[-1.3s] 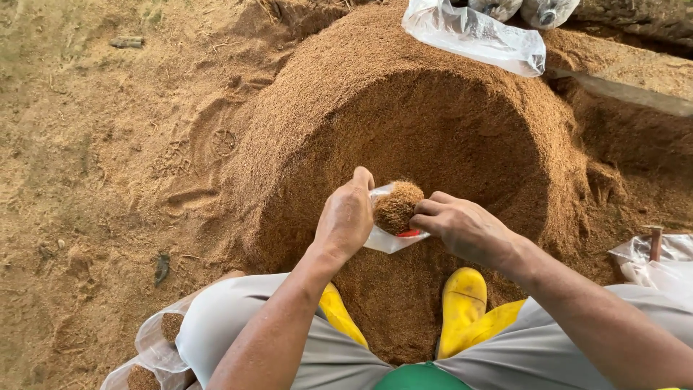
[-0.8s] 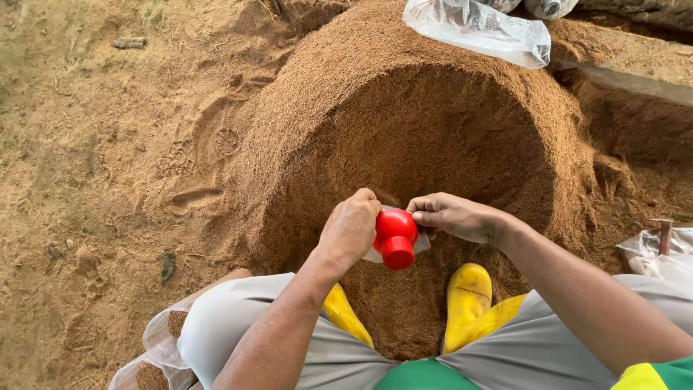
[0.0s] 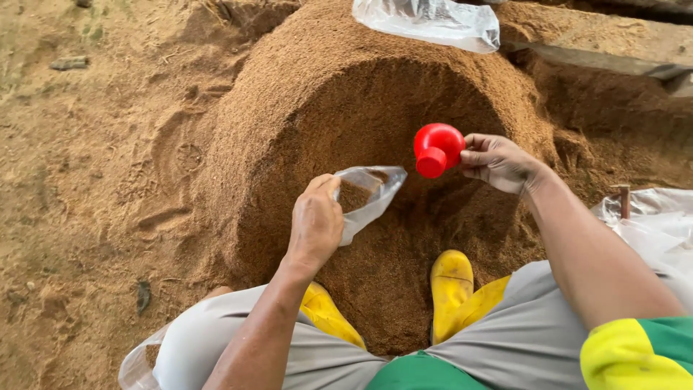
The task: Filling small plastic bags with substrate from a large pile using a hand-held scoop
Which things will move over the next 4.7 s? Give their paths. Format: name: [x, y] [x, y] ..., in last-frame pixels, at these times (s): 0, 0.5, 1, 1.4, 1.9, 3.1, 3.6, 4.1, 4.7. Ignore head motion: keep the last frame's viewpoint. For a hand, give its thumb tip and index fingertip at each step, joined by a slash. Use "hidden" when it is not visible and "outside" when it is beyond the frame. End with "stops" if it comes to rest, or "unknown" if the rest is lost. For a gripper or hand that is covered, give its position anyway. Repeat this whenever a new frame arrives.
red plastic scoop: [437, 147] [473, 231] [472, 180] [466, 168] [459, 119] [383, 230] [406, 165] [434, 220] [432, 178]
small clear plastic bag: [365, 197] [367, 199] [386, 197] [379, 191] [375, 195] [373, 220] stops
left hand: [331, 198]/[341, 181] [335, 202]/[347, 186] [349, 209]/[363, 176] [351, 202]/[353, 178] [347, 204]/[350, 182] [349, 223]/[366, 208] [337, 216]/[347, 204] [338, 208]/[348, 200] [338, 205]/[352, 192]
right hand: [461, 156]/[456, 150] [479, 226]/[473, 219] [481, 175]/[478, 169] [475, 165]/[479, 164] [463, 141]/[469, 145] [402, 212]/[396, 224] [438, 155]/[431, 158] [441, 214]/[439, 206] [437, 174]/[437, 165]

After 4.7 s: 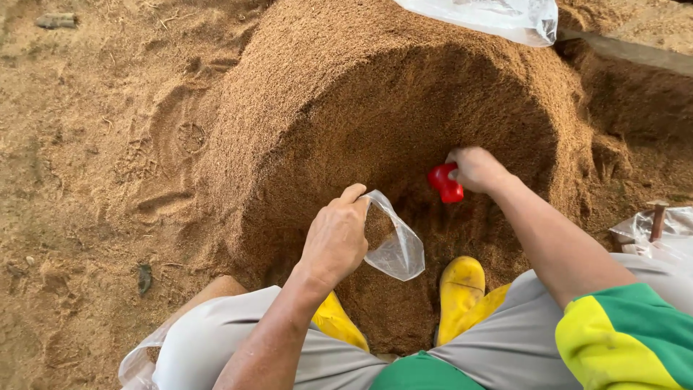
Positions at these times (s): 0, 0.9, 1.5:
red plastic scoop: [445, 182] [449, 138] [409, 216]
right hand: [452, 178]/[452, 168] [461, 145]/[467, 147] [439, 230]/[437, 234]

